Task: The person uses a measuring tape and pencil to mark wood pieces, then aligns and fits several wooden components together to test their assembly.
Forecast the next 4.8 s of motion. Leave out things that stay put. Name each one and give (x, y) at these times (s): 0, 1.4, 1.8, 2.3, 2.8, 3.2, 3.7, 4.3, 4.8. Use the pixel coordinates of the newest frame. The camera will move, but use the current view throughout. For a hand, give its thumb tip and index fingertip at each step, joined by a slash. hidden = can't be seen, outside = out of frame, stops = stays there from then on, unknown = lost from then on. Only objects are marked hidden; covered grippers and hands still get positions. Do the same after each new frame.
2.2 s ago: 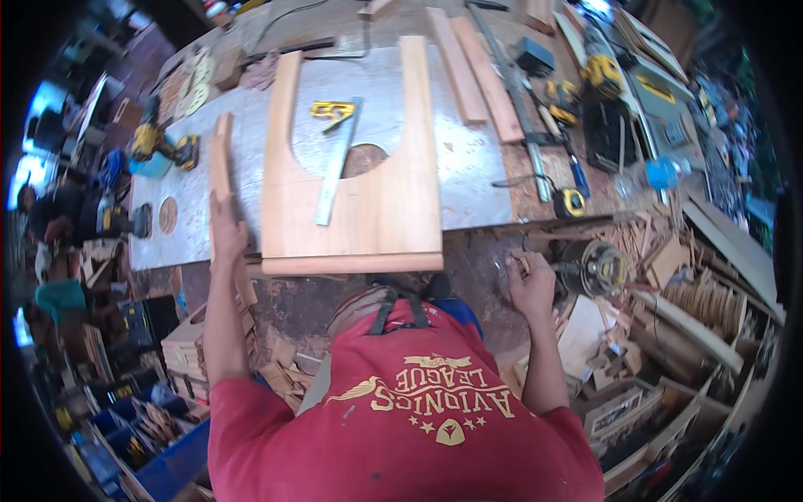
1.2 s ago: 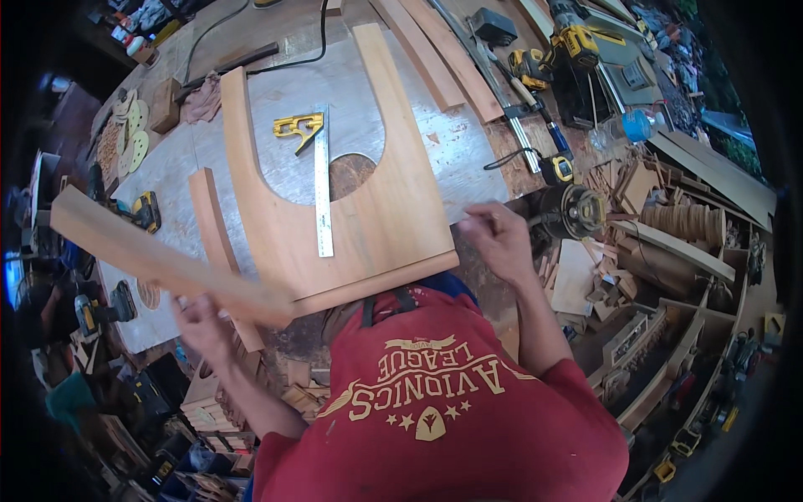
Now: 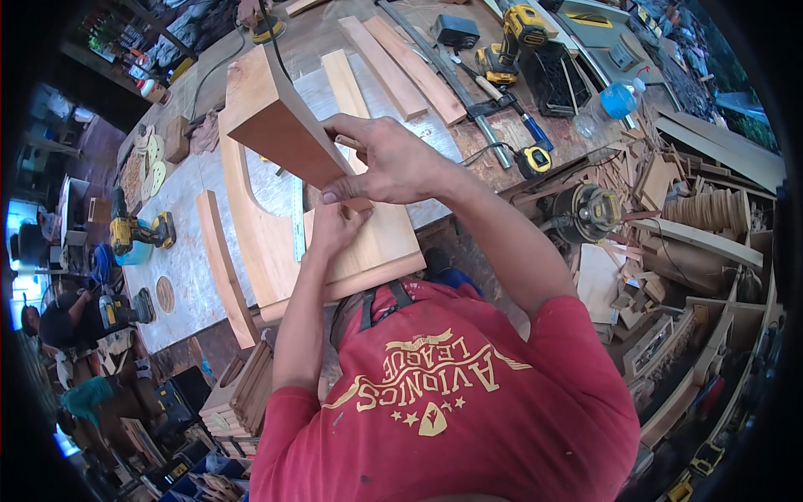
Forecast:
curved wooden leg piece: (295, 138) (326, 121) (340, 127) (323, 124) (253, 186) (257, 175) (248, 191) (247, 212) (243, 209)
left hand: (367, 209)/(356, 189) (234, 126)/(248, 65) (373, 218)/(353, 174) (368, 208)/(358, 182) (366, 212)/(360, 200) stops
right hand: (325, 202)/(320, 130) (353, 210)/(349, 157) (353, 209)/(344, 165) (366, 208)/(360, 153) (476, 254)/(489, 230) (482, 265)/(494, 243) (480, 267)/(491, 247) (480, 266)/(490, 247) (485, 269)/(496, 253)

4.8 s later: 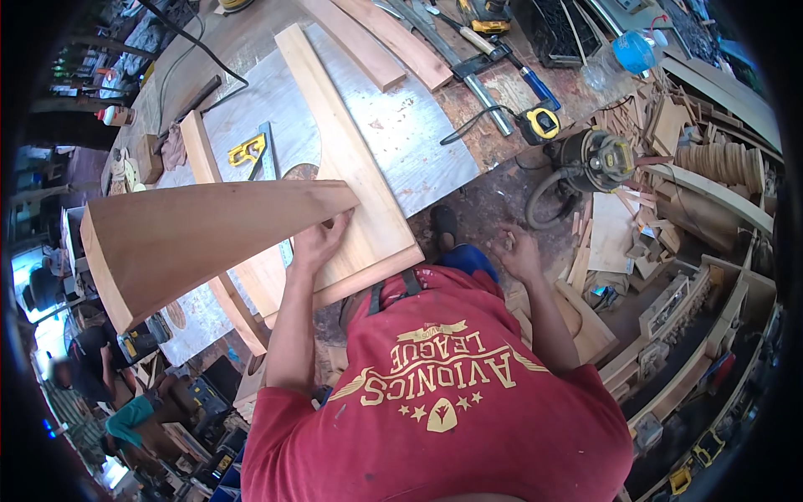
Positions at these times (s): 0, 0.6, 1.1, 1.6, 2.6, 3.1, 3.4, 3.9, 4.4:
curved wooden leg piece: (220, 232) (216, 243) (216, 242) (223, 211) (266, 166) (272, 249) (182, 313) hidden hidden
right hand: (491, 243)/(503, 222) (487, 237)/(499, 219) (486, 238)/(499, 220) (407, 216)/(408, 169) (352, 203)/(327, 161) (354, 211)/(340, 180) (397, 215)/(404, 213) (335, 233)/(336, 219) (349, 240)/(349, 228)

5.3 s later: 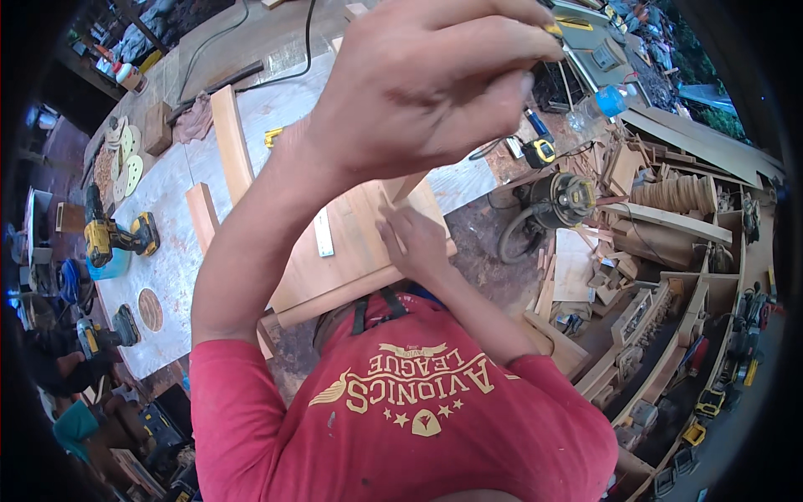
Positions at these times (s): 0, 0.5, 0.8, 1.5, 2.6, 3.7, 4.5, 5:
curved wooden leg piece: (401, 187) (475, 120) (431, 140) (439, 137) stops
curved wooden leg piece: (205, 223) (205, 223) (205, 223) (186, 232) (150, 253) (148, 256) (151, 268) (148, 264)
left hand: (516, 65)/(559, 38) (464, 9)/(474, 9) (331, 140)/(304, 127) (242, 291)/(228, 274) (267, 258)/(250, 226) (267, 263)/(248, 229) (263, 260)/(232, 227) (264, 265)/(232, 227)
right hand: (387, 219)/(388, 208) (483, 230)/(503, 183) (465, 203)/(476, 184) (403, 215)/(414, 180) (235, 268)/(219, 230) (233, 274)/(208, 238) (233, 272)/(218, 245) (233, 274)/(215, 248)

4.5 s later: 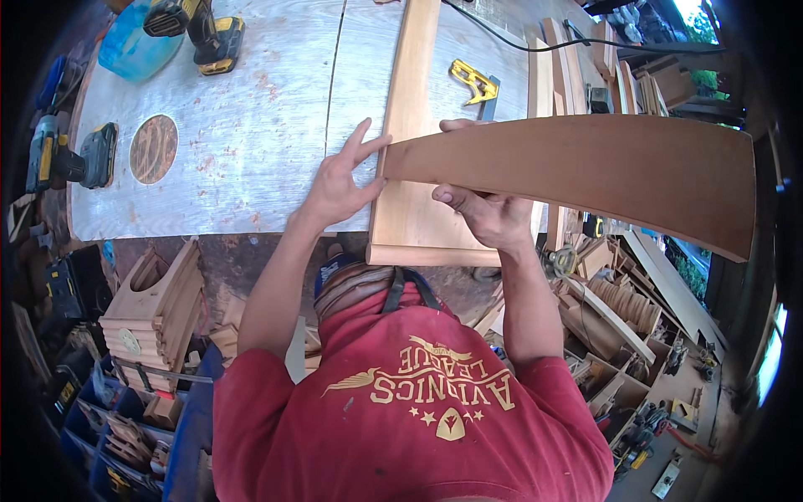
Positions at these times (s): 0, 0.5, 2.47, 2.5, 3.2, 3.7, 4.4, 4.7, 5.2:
curved wooden leg piece: (571, 166) (571, 157) (276, 64) (276, 64) (292, 57) (560, 111) (596, 174) (593, 184) (593, 184)
wooden panel with U-shaped cutout: (427, 220) (427, 220) (427, 220) (427, 220) (427, 220) (427, 220) (427, 220) (429, 195) (520, 212)
yellow combination square: (479, 88) (479, 88) (479, 88) (479, 88) (479, 88) (479, 88) (437, 120) (264, 177) (269, 169)
wooden pencil: hidden hidden (430, 195) (429, 193) (439, 222) hidden hidden hidden hidden
left hand: (381, 176)/(367, 117) (379, 182)/(367, 118) (387, 176)/(383, 159) (387, 176)/(383, 159) (389, 174)/(385, 159) (461, 294)/(464, 264) (416, 159)/(395, 130) (274, 216)/(247, 197) (452, 246)/(439, 180)
right hand: (430, 186)/(449, 148) (426, 188)/(441, 148) (436, 187)/(425, 179) (432, 186)/(423, 178) (436, 208)/(434, 214) (492, 263)/(517, 202) (568, 200)/(584, 196) (502, 260)/(515, 243) (585, 269)/(588, 261)

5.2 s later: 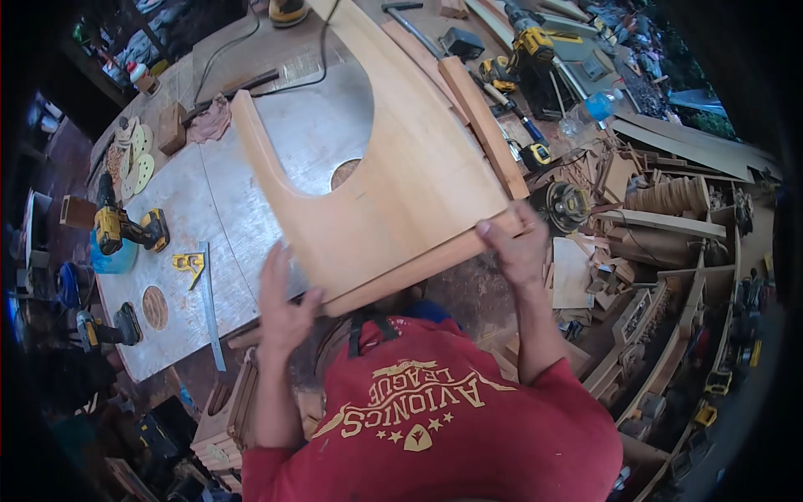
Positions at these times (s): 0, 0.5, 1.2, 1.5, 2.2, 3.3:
wooden panel with U-shaped cutout: (389, 213) (343, 279) (356, 227) (367, 220) stops
yellow and black tape measure: (536, 156) (536, 156) (536, 156) (536, 156) (521, 176) (387, 341)
wooden pencil: hidden (445, 348) (370, 280) hidden hidden (290, 91)
left hand: (322, 284)/(284, 244) (274, 258)/(300, 239) (290, 229)/(277, 226) (215, 282)/(201, 278) (524, 186)/(498, 156) (383, 331)/(386, 326)
right hand: (480, 220)/(488, 208) (398, 370)/(393, 361) (325, 307)/(322, 293) (472, 191)/(492, 179) (514, 190)/(534, 153) (260, 103)/(257, 99)

